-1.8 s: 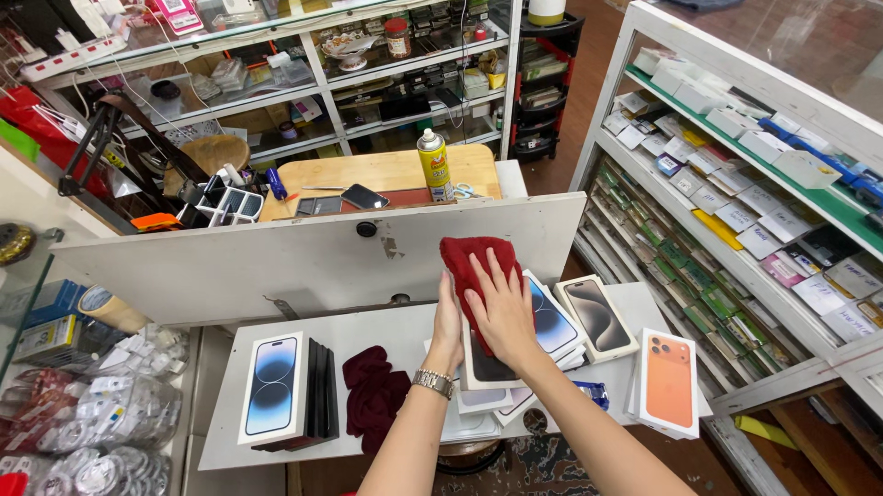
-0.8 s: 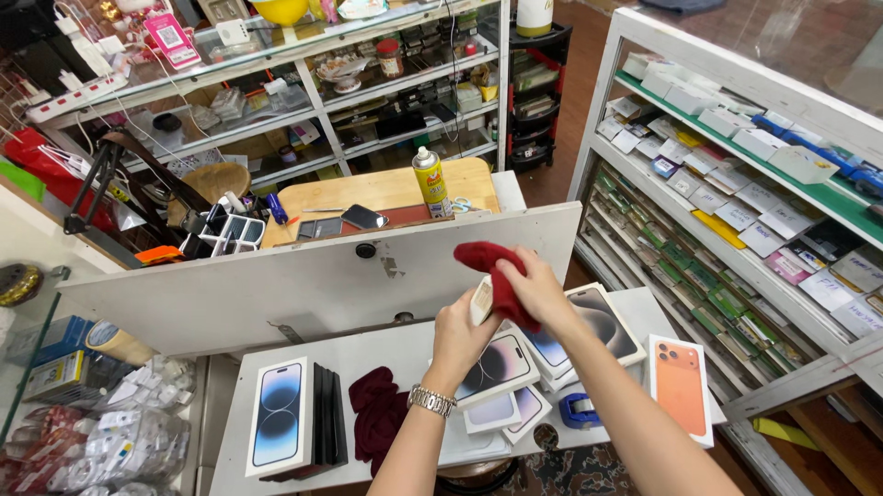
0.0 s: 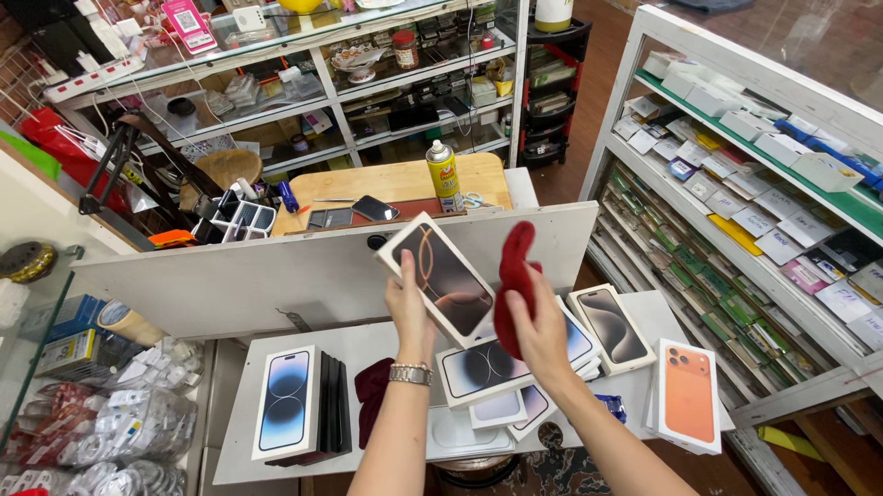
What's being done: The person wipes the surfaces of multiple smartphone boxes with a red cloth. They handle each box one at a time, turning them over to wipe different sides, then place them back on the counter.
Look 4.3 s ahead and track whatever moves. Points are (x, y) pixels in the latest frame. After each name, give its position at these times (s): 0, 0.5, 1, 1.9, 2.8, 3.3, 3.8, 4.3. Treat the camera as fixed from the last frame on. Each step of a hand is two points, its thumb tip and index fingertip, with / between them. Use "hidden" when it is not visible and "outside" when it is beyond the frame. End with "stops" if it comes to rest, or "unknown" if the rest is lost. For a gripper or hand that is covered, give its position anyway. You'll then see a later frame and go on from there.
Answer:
red cloth: (515, 282) (502, 258) (462, 275) (482, 302) (323, 387) (375, 332) (491, 293) (541, 303)
phone box with black and bronze phone picture: (439, 278) (471, 304) (454, 322) (432, 313) (284, 353) (289, 389) (277, 392) (277, 392)
left hand: (407, 255)/(418, 263) (439, 266)/(450, 265) (430, 275)/(464, 267) (400, 280)/(420, 273) (254, 375)/(265, 358) (276, 400)/(251, 392) (504, 382)/(476, 332) (496, 378)/(459, 345)
right hand: (505, 298)/(514, 264) (522, 252)/(495, 257) (461, 287)/(469, 255) (489, 296)/(481, 284) (360, 400)/(326, 398) (372, 329)/(369, 308) (490, 288)/(496, 268) (539, 299)/(544, 282)

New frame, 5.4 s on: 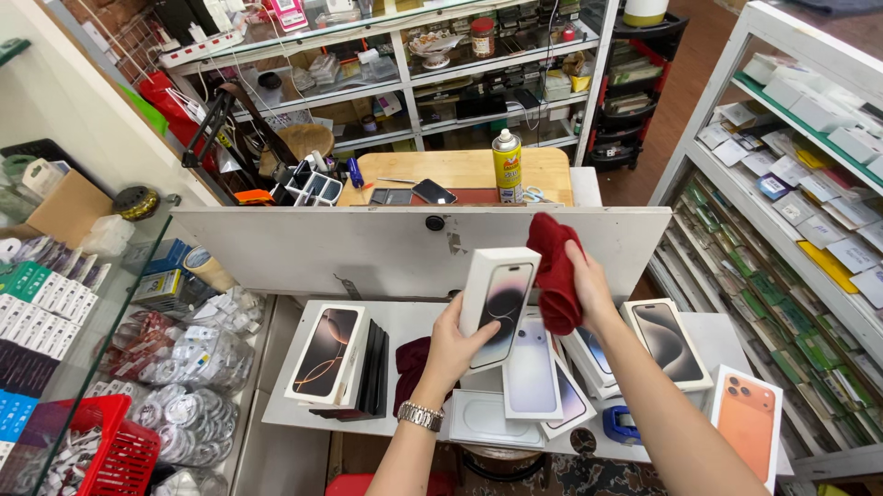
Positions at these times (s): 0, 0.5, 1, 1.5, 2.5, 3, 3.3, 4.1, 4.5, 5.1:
red cloth: (555, 273) (464, 316) (478, 282) (482, 261) (524, 310) (497, 251) (537, 232) (447, 297) (475, 294) (470, 291)
phone box with pink and grey screen picture: (499, 309) (451, 293) (456, 278) (476, 306) (484, 292) (496, 337) (498, 313) (450, 323) (378, 325) (323, 346)
left hand: (498, 325)/(484, 290) (451, 280)/(448, 262) (458, 286)/(444, 259) (473, 291)/(455, 263) (440, 267)/(461, 260) (485, 283)/(479, 265) (472, 279)/(509, 278) (424, 290)/(463, 273) (371, 285)/(383, 275) (391, 315)/(349, 274)
right hand: (569, 242)/(549, 246) (463, 323)/(472, 277) (477, 277)/(481, 253) (487, 249)/(479, 244) (529, 291)/(514, 289) (484, 250)/(511, 217) (530, 221)/(533, 214) (447, 338)/(447, 290) (472, 277)/(473, 272) (477, 270)/(473, 277)

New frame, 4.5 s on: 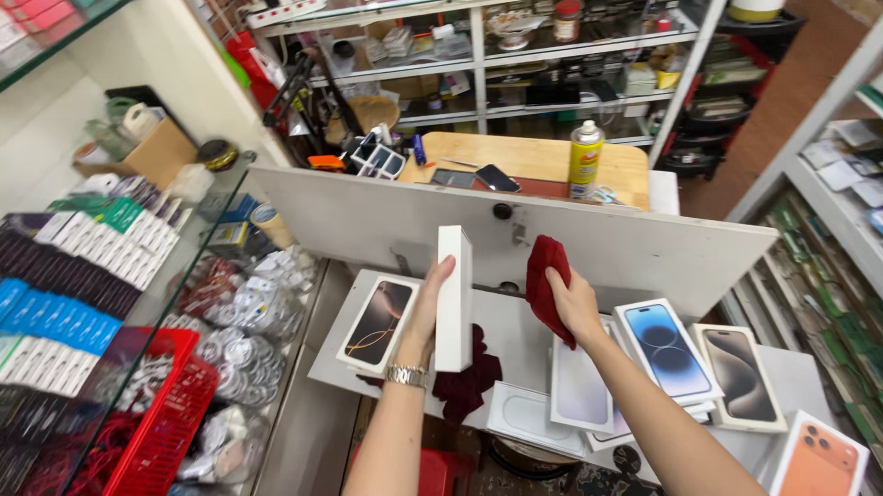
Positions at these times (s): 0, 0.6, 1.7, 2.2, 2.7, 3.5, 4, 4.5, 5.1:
red cloth: (548, 287) (541, 282) (593, 286) (573, 280) (584, 282) (626, 314) (547, 291) (584, 259) (584, 301)
phone box with pink and grey screen picture: (453, 299) (387, 310) stops
phone box with silver phone back picture: (581, 383) (581, 383) (589, 352) (567, 294) (559, 282) (549, 281) (541, 317) (560, 309) (543, 258)
left hand: (449, 259)/(458, 251) (456, 292)/(422, 244) (567, 284)/(586, 296) (575, 305)/(570, 278) (540, 250)/(541, 247) (504, 249)/(519, 246) (524, 262)/(551, 252) (520, 255)/(560, 261) (487, 254)/(523, 266)
right hand: (548, 268)/(549, 264) (554, 262)/(547, 269) (578, 299)/(591, 271) (580, 261)/(582, 247) (584, 280)/(586, 266) (609, 294)/(603, 283) (534, 313)/(543, 265) (595, 253)/(587, 242) (570, 312)/(602, 282)

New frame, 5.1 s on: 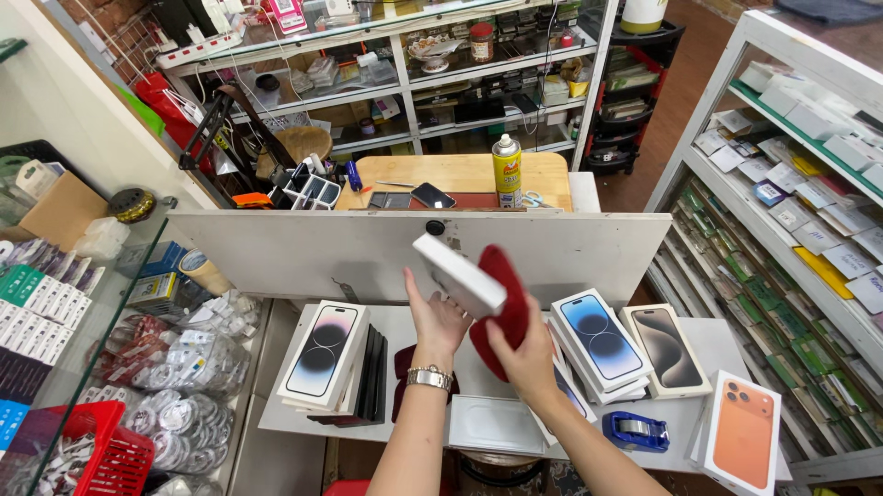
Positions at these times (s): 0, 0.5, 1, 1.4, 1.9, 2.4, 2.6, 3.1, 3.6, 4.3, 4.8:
red cloth: (502, 309) (443, 314) (399, 325) (493, 298) (556, 324) (511, 298) (550, 277) (521, 278) (512, 340) (527, 283) (489, 301)
phone box with silver phone back picture: (459, 274) (357, 308) (333, 343) (320, 341) stops
phone box with purple screen picture: (568, 393) (568, 393) (568, 393) (568, 393) (538, 366) (513, 359) (503, 338) (498, 303) (436, 288) (469, 300) (427, 316)
left hand: (410, 279)/(449, 283) (340, 287)/(328, 296) (331, 321)/(305, 313) (468, 314)/(461, 308) (511, 352)/(515, 354) (477, 301)/(496, 308) (496, 310)/(496, 311) (505, 316)/(486, 301) (406, 272)/(413, 273) (442, 276)/(449, 279) (387, 274)/(402, 278)
right hand: (491, 322)/(516, 287) (445, 297)/(447, 290) (399, 300)/(401, 299) (494, 284)/(497, 282) (568, 308)/(557, 311) (495, 315)/(502, 280) (551, 265)/(557, 258) (526, 259)/(521, 256) (510, 331)/(511, 315) (527, 278)/(534, 257) (487, 281)/(477, 269)

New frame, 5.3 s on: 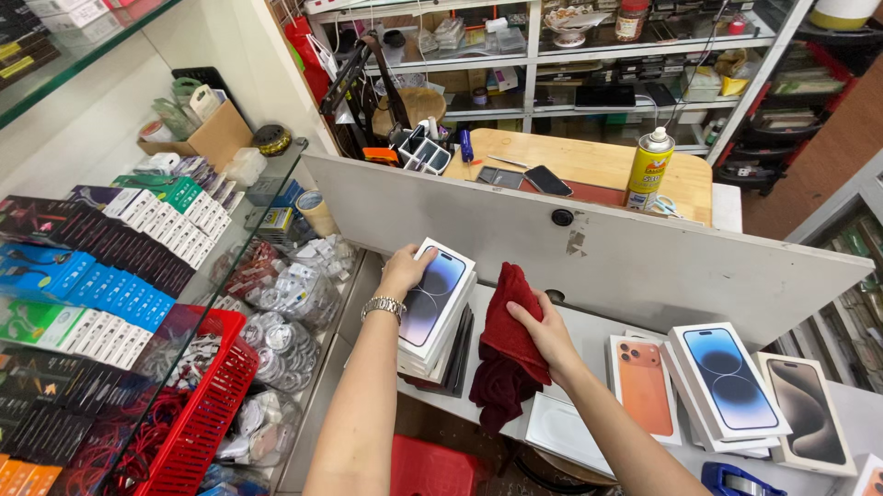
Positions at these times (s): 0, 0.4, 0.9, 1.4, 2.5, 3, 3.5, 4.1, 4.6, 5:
red cloth: (513, 324) (555, 304) (693, 355) (698, 352) (679, 291) (637, 340) (641, 302) (623, 281) (664, 303) (638, 269)
phone box with orange phone picture: (643, 387) (643, 387) (638, 384) (633, 359) (637, 326) (613, 290) (586, 284) (620, 330) (634, 319) (642, 342)
left hand: (437, 250)/(417, 246) (520, 254)/(516, 270) (619, 351)/(600, 366) (617, 339)/(615, 335) (637, 322)/(619, 309) (563, 253)/(586, 251) (536, 267)/(574, 259) (574, 266)/(610, 259) (605, 287)/(575, 268) (608, 276)/(646, 281)
right hand: (512, 302)/(519, 286) (572, 289)/(567, 287) (711, 336)/(699, 328) (701, 339)/(696, 322) (693, 261)/(672, 260) (640, 317)/(630, 303) (637, 294)/(650, 280) (599, 298)/(604, 253) (654, 292)/(651, 274) (644, 258)/(653, 232)

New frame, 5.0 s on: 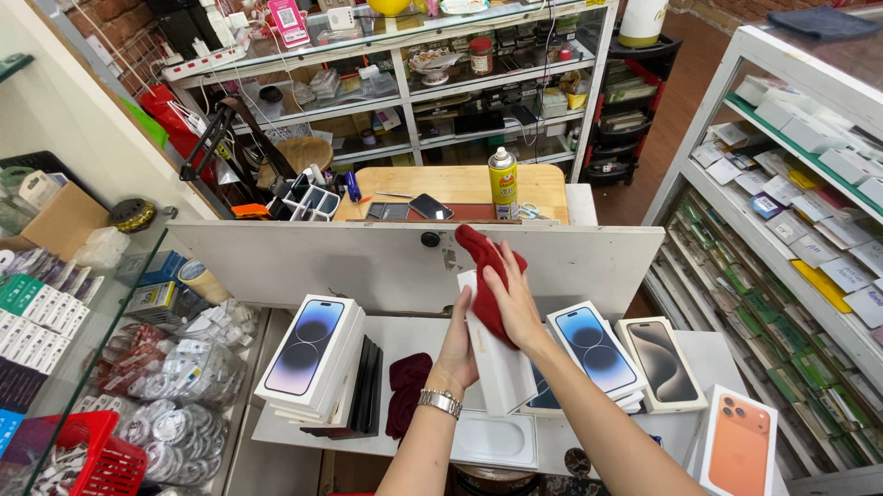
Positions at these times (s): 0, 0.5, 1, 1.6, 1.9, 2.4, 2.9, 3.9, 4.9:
red cloth: (490, 278) (485, 339) (481, 348) (375, 399) (406, 373) (570, 311) (616, 348) (530, 288) (486, 301)
phone box with orange phone picture: (497, 344) (436, 317) (438, 305) (314, 342) (302, 352) (304, 340) stops
phone box with blue screen picture: (593, 351) (593, 351) (593, 351) (593, 351) (593, 351) (593, 351) (593, 342) (544, 320) (482, 312)
left hand: (466, 290)/(505, 286) (392, 275)/(433, 266) (419, 267)/(428, 269) (309, 326)/(297, 299) (341, 304)/(317, 285) (522, 323)/(513, 321) (573, 350)/(551, 351) (536, 343)/(532, 306) (467, 300)/(462, 279)
right hand: (489, 268)/(497, 243) (488, 356)/(478, 322) (452, 345)/(456, 303) (342, 370)/(343, 362) (392, 335)/(392, 332) (580, 291)/(578, 290) (610, 336)/(618, 323) (545, 274)/(537, 269) (480, 320)/(494, 275)

